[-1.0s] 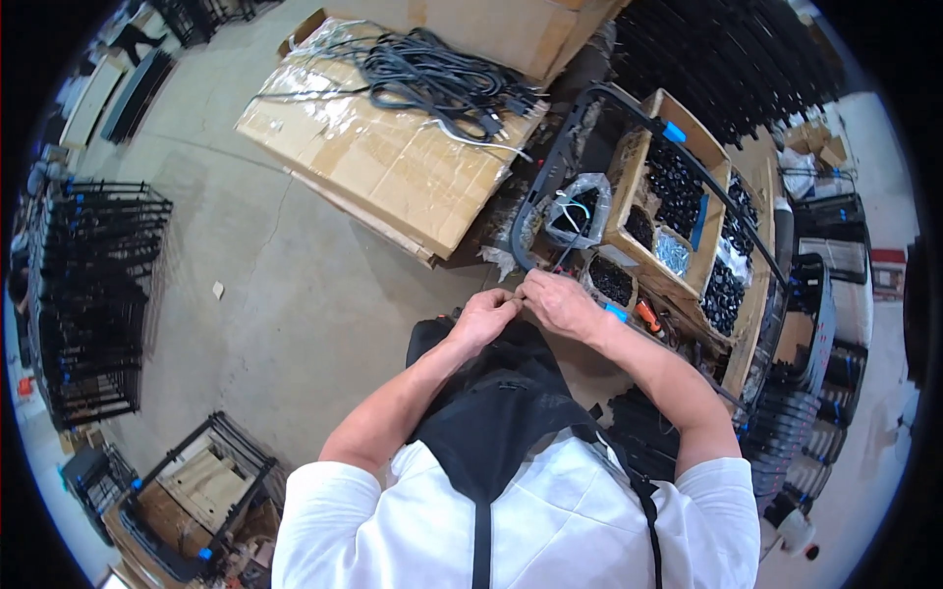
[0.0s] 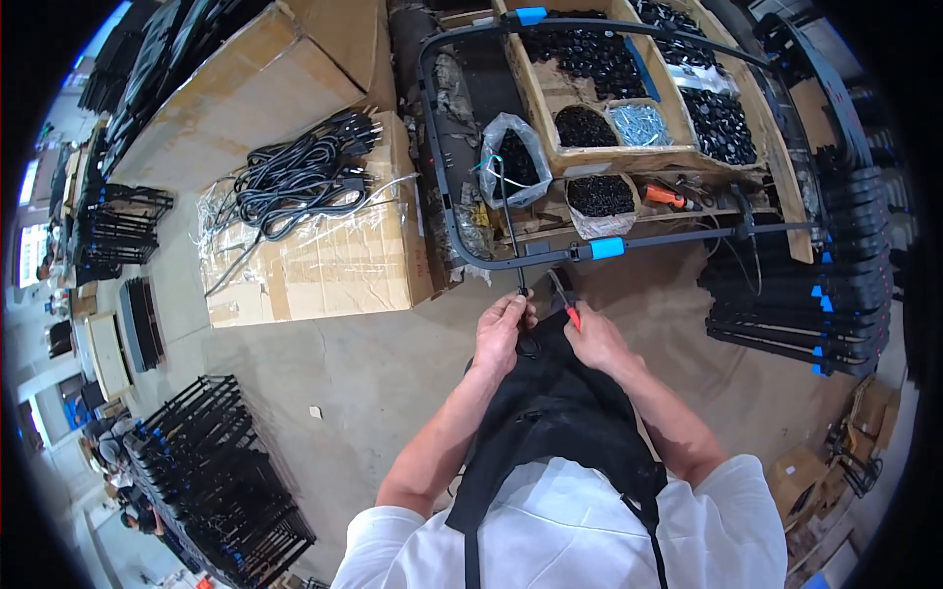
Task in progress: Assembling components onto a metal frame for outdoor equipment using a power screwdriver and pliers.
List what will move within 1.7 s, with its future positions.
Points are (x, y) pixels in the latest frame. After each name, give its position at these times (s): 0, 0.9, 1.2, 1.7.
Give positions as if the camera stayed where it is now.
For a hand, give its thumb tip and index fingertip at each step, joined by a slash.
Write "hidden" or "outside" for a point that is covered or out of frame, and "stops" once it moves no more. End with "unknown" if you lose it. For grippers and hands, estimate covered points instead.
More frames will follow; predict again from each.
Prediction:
red-handled pliers: (569, 306) (546, 319) (549, 320) (525, 307)
black power cord: (523, 299) (519, 288) (527, 290) (515, 280)
left hand: (520, 296)/(529, 297) (515, 293)/(519, 289) (500, 250)/(489, 249) (518, 215)/(502, 223)
right hand: (571, 326)/(572, 299) (567, 346)/(556, 291) (559, 346)/(549, 298) (528, 336)/(528, 285)

